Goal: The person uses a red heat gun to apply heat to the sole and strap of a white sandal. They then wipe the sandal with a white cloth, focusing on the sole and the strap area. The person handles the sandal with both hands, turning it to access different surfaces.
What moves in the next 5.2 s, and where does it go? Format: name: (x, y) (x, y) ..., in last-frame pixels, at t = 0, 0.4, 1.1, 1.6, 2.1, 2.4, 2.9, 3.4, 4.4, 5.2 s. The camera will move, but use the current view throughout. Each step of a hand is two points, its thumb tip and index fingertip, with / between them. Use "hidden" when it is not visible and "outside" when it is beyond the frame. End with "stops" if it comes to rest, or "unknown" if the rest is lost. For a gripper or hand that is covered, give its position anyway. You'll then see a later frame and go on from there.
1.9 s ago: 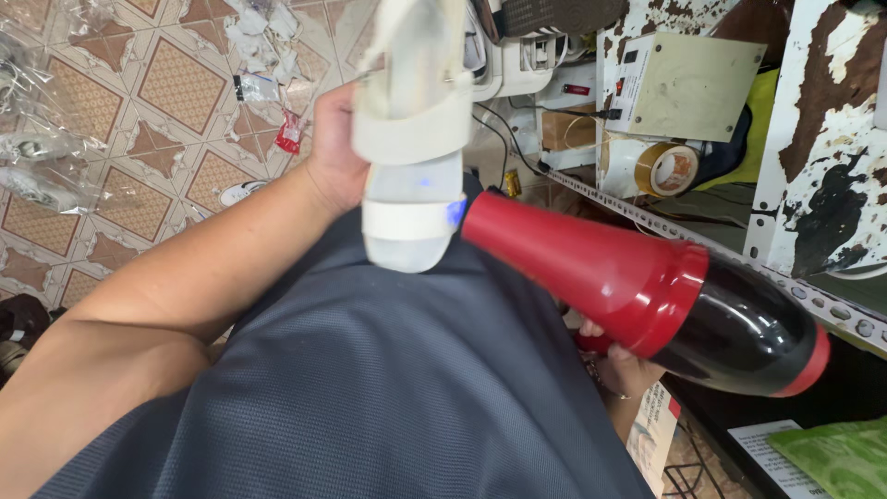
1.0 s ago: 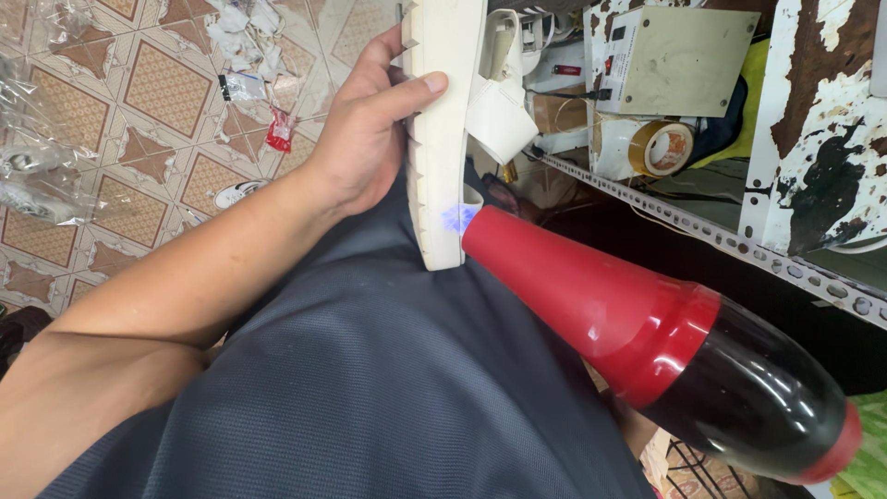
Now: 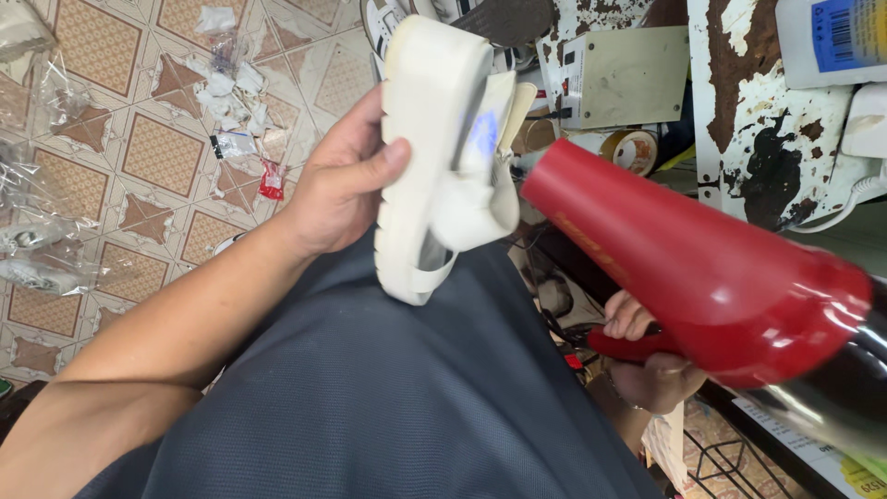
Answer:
red and black heat gun: (748, 298) (731, 300) (723, 299) (700, 289) (603, 274) (603, 275) (605, 281) (658, 277) (704, 286) (752, 260)
white platform sandal: (437, 159) (419, 173) (453, 171) (512, 113) outside outside outside hidden hidden hidden
white platform sandal: hidden hidden hidden outside outside outside outside (510, 47) (454, 171) (484, 167)
left hand: (404, 146)/(427, 80) (387, 151)/(442, 77) (387, 141)/(426, 123) (458, 182)/(472, 124) outside outside outside (500, 100)/(493, 25) (431, 137)/(407, 87) (443, 127)/(490, 75)
right hand: (674, 369)/(640, 327) (664, 368)/(636, 320) (657, 360)/(649, 307) (667, 364)/(625, 318) (569, 323)/(564, 300) (569, 313)/(569, 294) (552, 295)/(571, 290) (597, 311)/(591, 292) (631, 330)/(629, 299) (686, 320)/(680, 294)

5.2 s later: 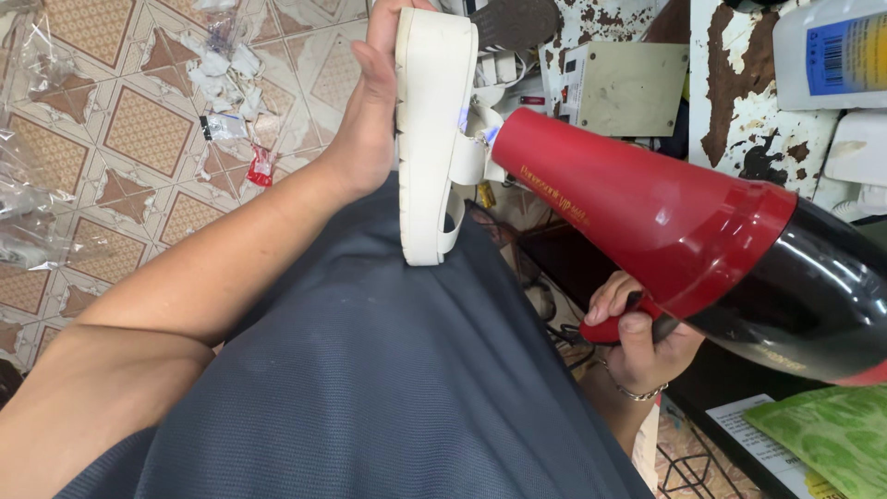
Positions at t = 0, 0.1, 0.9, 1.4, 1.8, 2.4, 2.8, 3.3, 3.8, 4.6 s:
red and black heat gun: (707, 249) (706, 250) (663, 267) (658, 276) (655, 279) (651, 283) (620, 331) (677, 326) (637, 310) (655, 276)
white platform sandal: (437, 139) (441, 134) (445, 131) (443, 132) (437, 135) (434, 133) (384, 137) (397, 166) (394, 161) (428, 151)
left hand: (358, 61)/(431, 19) (347, 49)/outside (400, 28)/outside (428, 26)/(437, 4) (418, 29)/(437, 18) (396, 22)/(434, 34) (345, 26)/(411, 30) (376, 62)/(421, 55) (386, 54)/(422, 61) (415, 34)/(458, 34)
right hand: (633, 313)/(631, 286) (632, 315)/(635, 283) (596, 322)/(618, 305) (596, 322)/(618, 309) (586, 323)/(609, 303) (585, 331)/(603, 317) (587, 350)/(617, 313) (601, 348)/(617, 309) (597, 350)/(597, 316) (605, 332)/(614, 294)

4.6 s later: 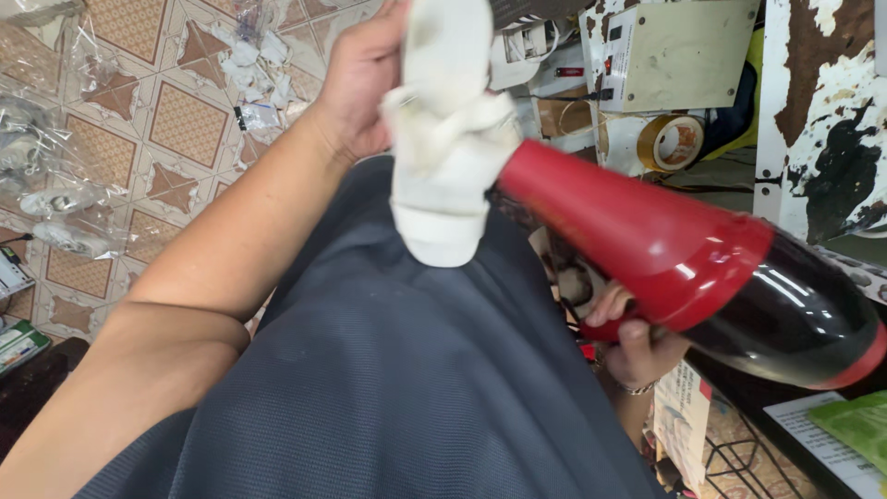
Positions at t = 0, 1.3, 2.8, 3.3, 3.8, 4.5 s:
red and black heat gun: (693, 266) (738, 365) (694, 319) (610, 100) outside (706, 8)
white platform sandal: (443, 132) (424, 167) (442, 133) (415, 172) (332, 145) (329, 98)
left hand: (415, 5)/(465, 2) (334, 31)/(391, 60) outside/(467, 32) (351, 70)/(391, 77) (267, 144)/(287, 137) (262, 96)/(286, 91)
right hand: (633, 328)/(645, 284) (658, 347)/(670, 312) (654, 350)/(659, 316) (613, 152)/(652, 138) outside outside

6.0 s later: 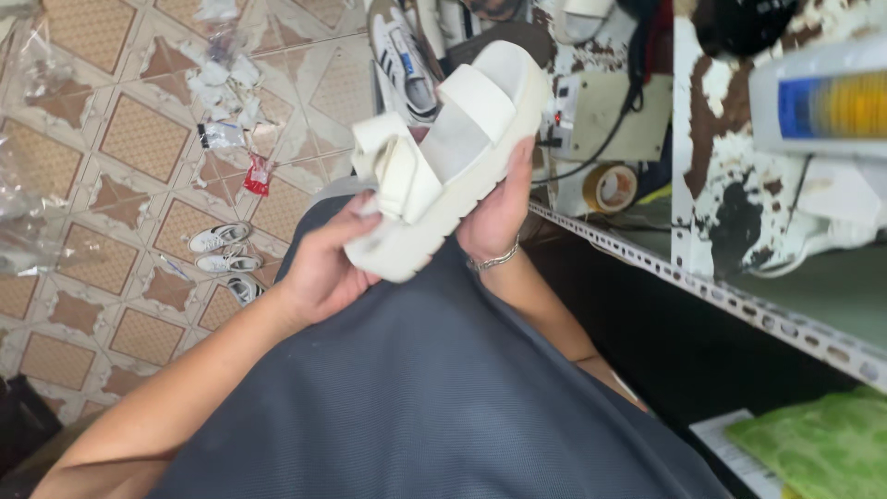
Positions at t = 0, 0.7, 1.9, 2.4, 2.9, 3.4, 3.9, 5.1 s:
white platform sandal: (446, 159) (475, 272) (498, 272) (512, 241) (482, 234) (471, 232) (474, 233) (467, 236)
left hand: (365, 222)/(401, 198) (535, 253)/(549, 170) (556, 194)/(525, 159) (457, 289)/(471, 193) (482, 286)/(483, 235) (462, 287)/(479, 254) (456, 294)/(479, 258) (442, 298)/(464, 261)
right hand: (535, 149)/(467, 100) (537, 277)/(496, 187) (561, 281)/(502, 208) (560, 233)/(495, 194) (526, 225)/(519, 187) (529, 236)/(527, 178) (491, 276)/(525, 194) (469, 344)/(550, 219)

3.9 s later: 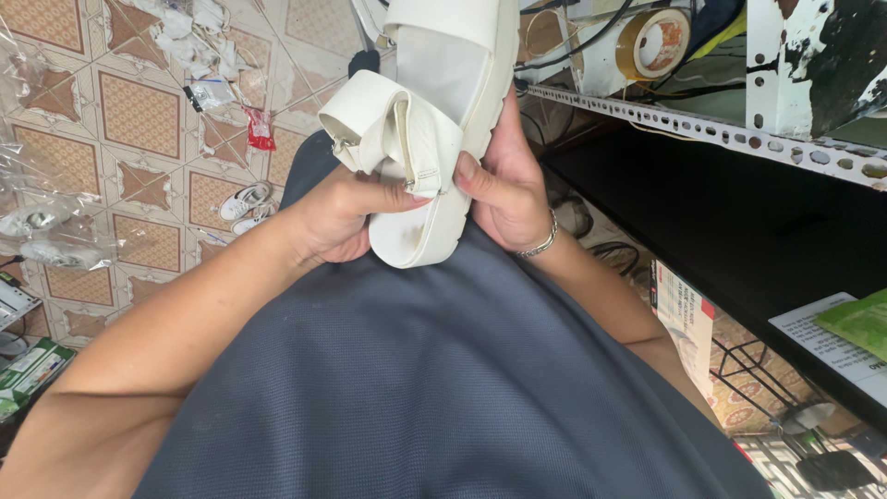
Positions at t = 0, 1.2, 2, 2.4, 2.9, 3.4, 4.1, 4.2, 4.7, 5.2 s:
white platform sandal: (430, 122) (422, 127) (436, 104) (441, 98) (440, 96) (437, 104) (454, 118) (452, 120) (541, 152) (528, 147)
left hand: (421, 194)/(448, 154) (418, 208)/(439, 166) (453, 173)/(441, 114) (453, 163)/(439, 105) (455, 161)/(427, 80) (426, 150)/(455, 133) (430, 196)/(446, 158) (437, 202)/(445, 160) (462, 225)/(474, 112) (444, 229)/(462, 115)
right hand: (457, 165)/(484, 64) (444, 244)/(508, 76) (471, 183)/(477, 90) (473, 192)/(487, 85) (464, 174)/(469, 105) (472, 161)/(474, 86) (497, 168)/(481, 121) (492, 175)/(477, 127) (530, 181)/(493, 120) (523, 169)/(499, 126)

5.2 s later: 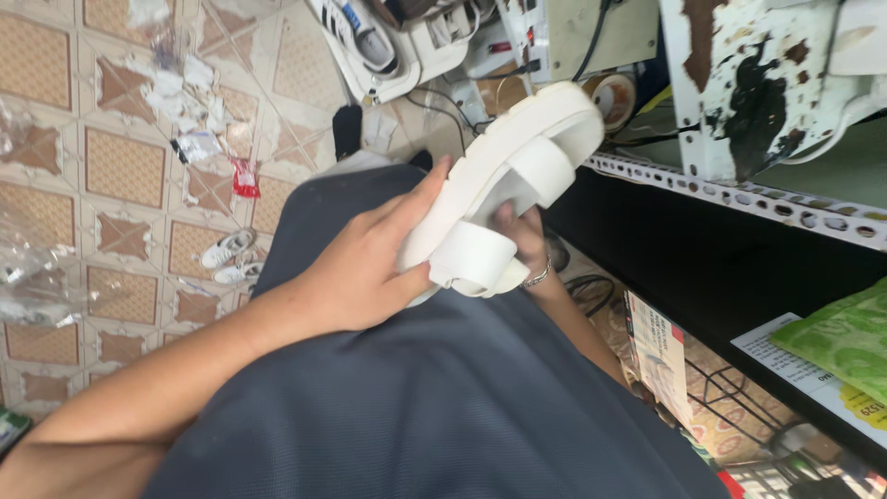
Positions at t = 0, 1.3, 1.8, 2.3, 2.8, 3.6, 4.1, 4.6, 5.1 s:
white platform sandal: (502, 191) outside outside outside outside outside outside outside outside
left hand: (427, 262)/(443, 164) outside outside outside outside outside outside outside outside
right hand: (499, 210)/(478, 172) (357, 2)/outside outside outside outside outside outside outside outside/(316, 7)

